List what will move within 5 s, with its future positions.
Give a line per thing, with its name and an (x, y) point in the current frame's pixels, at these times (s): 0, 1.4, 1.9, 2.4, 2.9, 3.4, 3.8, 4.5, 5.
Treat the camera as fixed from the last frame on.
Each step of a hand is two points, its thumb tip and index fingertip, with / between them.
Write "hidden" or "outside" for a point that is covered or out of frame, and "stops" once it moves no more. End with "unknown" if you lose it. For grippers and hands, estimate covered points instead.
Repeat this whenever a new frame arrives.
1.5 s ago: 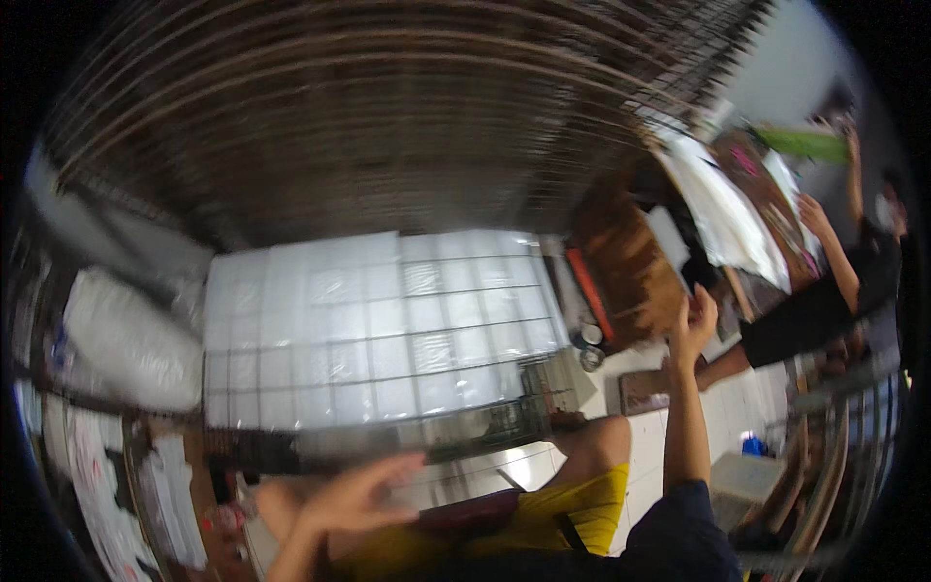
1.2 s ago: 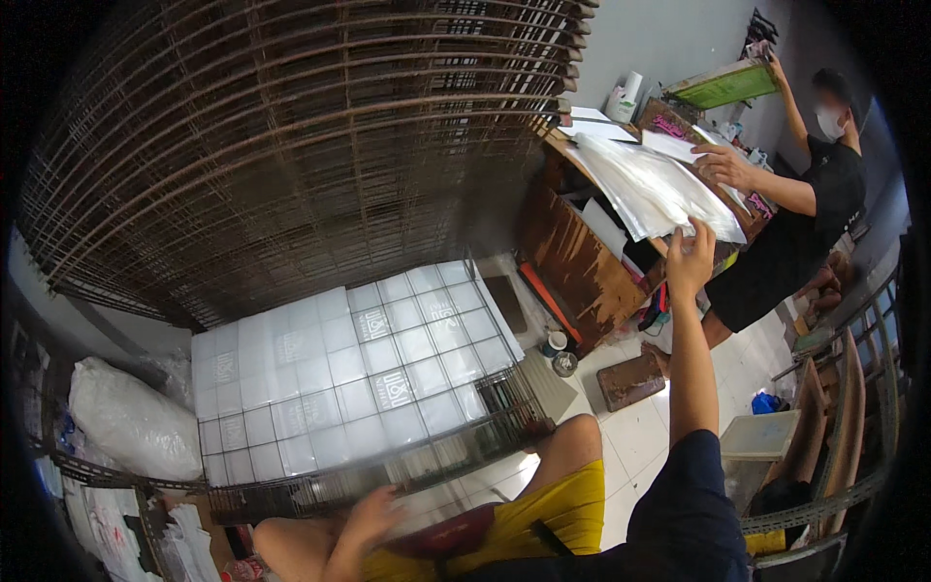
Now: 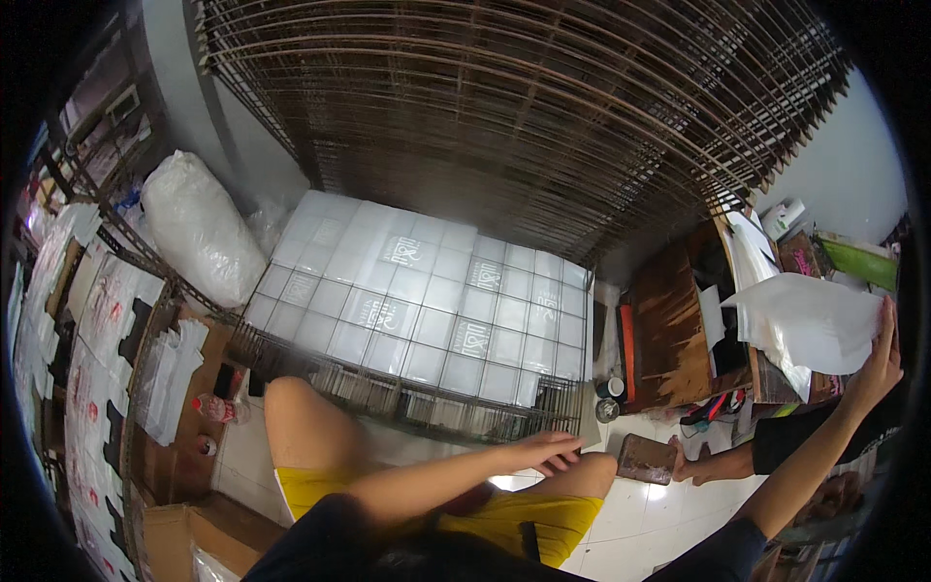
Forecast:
translucent plastic bag with white logo: (807, 320) (511, 281) (490, 282) (488, 274) stops
translucent plastic bag with white logo: hidden hidden hidden hidden hidden hidden (770, 294) (771, 300) (836, 342)
left hand: (574, 442)/(580, 446) (424, 275)/(416, 266) (423, 311)/(421, 305) (418, 301)/(417, 295) (416, 300)/(411, 292) (413, 355)/(406, 335) (443, 441)/(448, 417) (451, 469)/(450, 442) (623, 368)/(629, 401)
right hand: (885, 315)/(885, 297) (622, 288)/(619, 274) (558, 330)/(559, 317) (555, 325)/(557, 314) (553, 325)/(557, 316) (630, 355)/(638, 346) (746, 340)/(757, 335) (768, 308)/(769, 302) (886, 358)/(889, 346)

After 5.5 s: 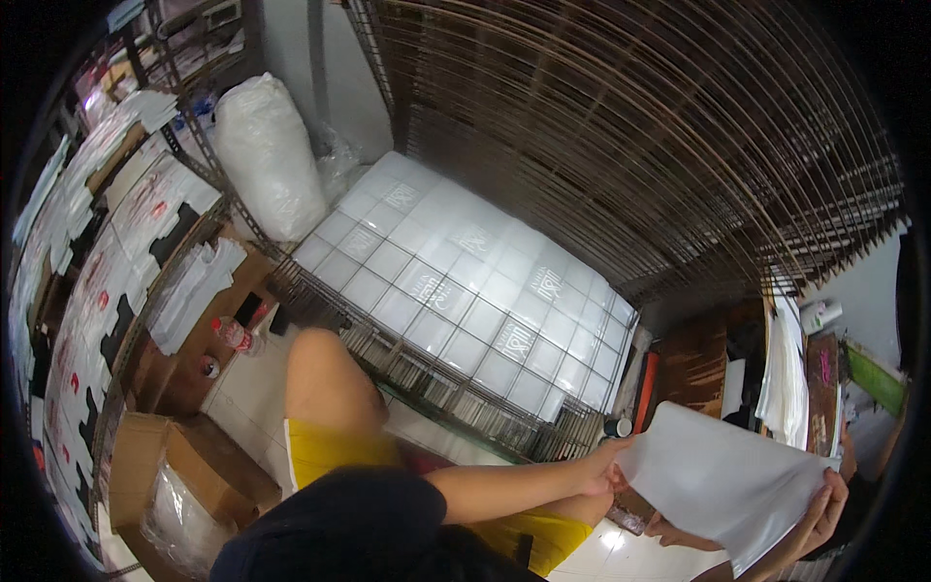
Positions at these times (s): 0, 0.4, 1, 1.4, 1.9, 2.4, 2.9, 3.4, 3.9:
translucent plastic bag with white logo: (720, 480) (521, 319) (353, 227) (343, 247) (355, 244) (356, 244) (353, 242) (353, 240) (345, 239)
left hand: (632, 430)/(644, 452) (439, 250)/(447, 251) (270, 235)/(269, 231) (293, 268)/(280, 263) (375, 357)/(376, 330) (377, 353)/(375, 326) stops
right hand: (827, 488)/(825, 477) (639, 358)/(636, 349) (425, 285)/(427, 269) (412, 303)/(414, 290) (410, 297)/(414, 286) stops

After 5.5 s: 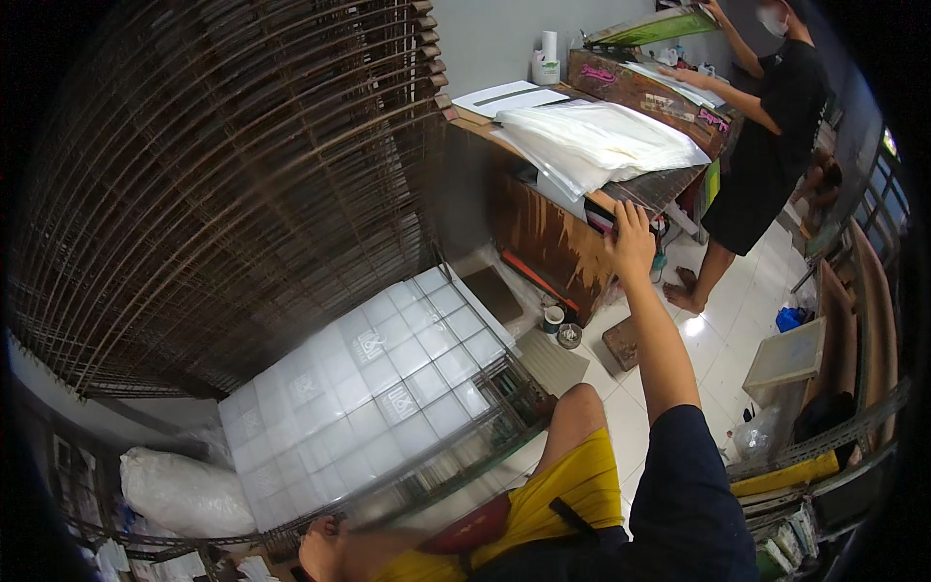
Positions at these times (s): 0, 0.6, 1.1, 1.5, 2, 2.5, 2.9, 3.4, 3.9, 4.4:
translucent plastic bag with white logo: hidden hidden (643, 110) (600, 134) (618, 143) (415, 331) (388, 401) (284, 421) (328, 448) (337, 447)
left hand: (344, 528)/(329, 524) (343, 528)/(328, 527) (340, 535)/(325, 532) (337, 528)/(323, 525) (473, 468)/(483, 462) (361, 474)/(421, 434) (323, 479)/(324, 466) (222, 481)/(221, 471) (300, 507)/(296, 504) (307, 511)/(303, 506)
right hand: (611, 235)/(621, 202) (612, 204)/(630, 186) (644, 154)/(682, 134) (629, 106)/(650, 108) outside (450, 135)/(436, 93) (440, 281)/(417, 242) (334, 336)/(327, 321) (392, 410)/(383, 396) (405, 410)/(395, 398)

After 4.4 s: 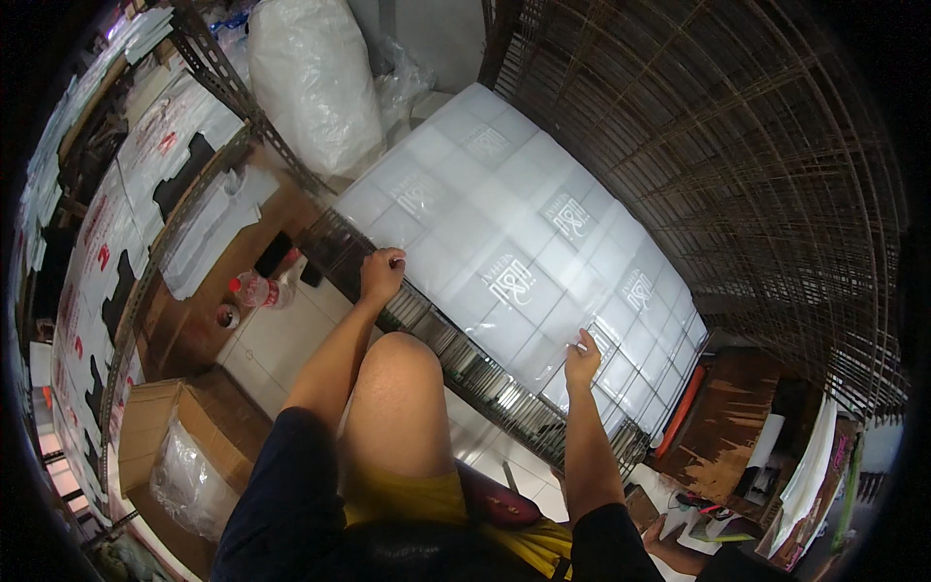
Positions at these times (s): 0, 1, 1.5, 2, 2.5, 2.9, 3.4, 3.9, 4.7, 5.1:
translucent plastic bag with white logo: hidden hidden hidden hidden hidden hidden (816, 484) (810, 486) hidden outside
left hand: (400, 263)/(402, 254) (399, 261)/(397, 256) (398, 261)/(396, 256) (398, 261)/(395, 256) (396, 262)/(392, 255) (380, 250)/(375, 238) (460, 324)/(459, 309) (534, 379)/(533, 359) (716, 511)/(691, 531) (702, 448)/(701, 507)
right hand: (572, 347)/(581, 329) (571, 342)/(580, 327) (572, 341)/(579, 328) (570, 341)/(578, 328) (571, 342)/(580, 329) (676, 392)/(688, 385) (807, 492)/(823, 499) (810, 479)/(820, 484) unknown

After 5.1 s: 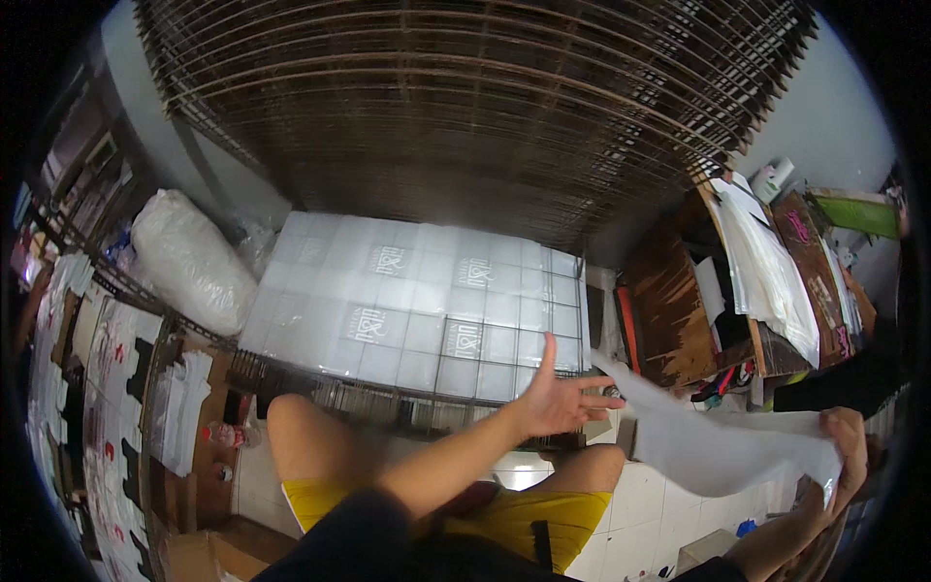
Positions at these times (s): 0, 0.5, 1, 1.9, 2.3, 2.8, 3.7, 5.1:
translucent plastic bag with white logo: (720, 444) (574, 391) (476, 302) (456, 339) (456, 342) (457, 336) (476, 337) (476, 337)
translucent plastic bag with white logo: hidden hidden hidden hidden hidden hidden (764, 262) (787, 265)
left hand: (547, 337)/(616, 384) (464, 362)/(470, 346) (386, 352)/(389, 337) (388, 382)/(386, 375) (388, 384)/(385, 378) (386, 385)/(384, 379) (391, 388)/(382, 383) (564, 390)/(567, 362)
right hand: (822, 471)/(828, 423) (691, 317)/(683, 276) (596, 360)/(598, 323) (545, 379)/(545, 367) (544, 378)/(545, 366) (544, 378)/(544, 369) (594, 361)/(600, 354) (792, 280)/(797, 269)

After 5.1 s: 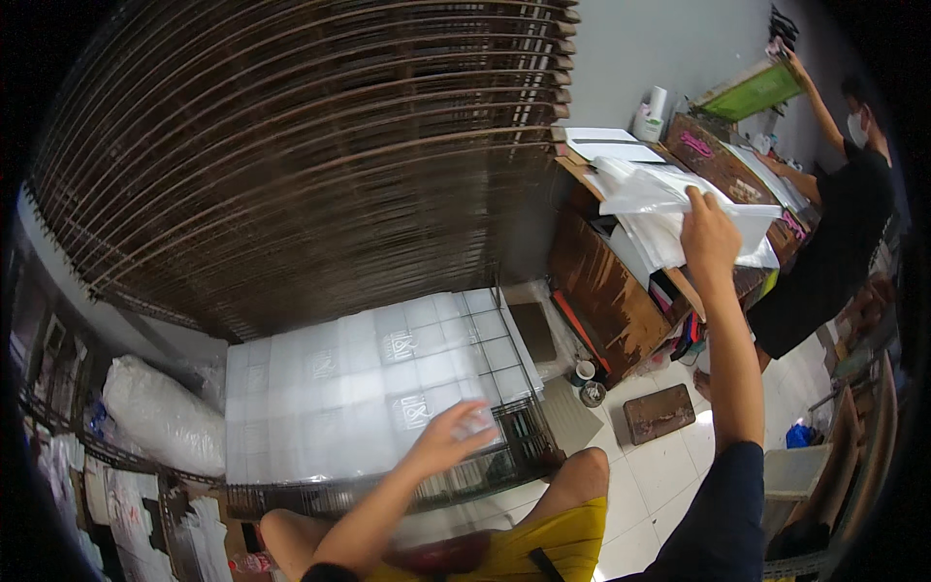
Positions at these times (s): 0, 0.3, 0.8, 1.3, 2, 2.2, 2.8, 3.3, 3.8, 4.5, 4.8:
translucent plastic bag with white logo: (676, 201) (652, 247) (542, 365) (449, 420) (477, 319) (477, 329) (475, 349) (474, 350) (473, 349) (473, 341) (473, 341)
rusty wire drying rack shelf: (327, 211) (327, 211) (327, 211) (327, 211) (327, 211) (327, 211) (327, 211) (327, 211) (327, 211) (345, 214) (349, 234)
left hand: (490, 433)/(487, 404) (499, 266)/(570, 300) (432, 369)/(460, 350) (382, 421)/(399, 411) (419, 370)/(415, 374) (444, 400)/(433, 399) (452, 423)/(450, 419) (453, 422)/(450, 418) (450, 423)/(444, 417) (218, 222)/(243, 210) (228, 235)/(242, 224)
right hand: (693, 212)/(692, 197) (671, 279)/(664, 257) (585, 506)/(582, 472) (564, 394)/(548, 387) (573, 320)/(564, 301) (560, 365)/(554, 349) (548, 385)/(546, 374) (546, 385)/(546, 373) (544, 386)/(544, 373) (560, 364)/(561, 346) (668, 265)/(677, 250)

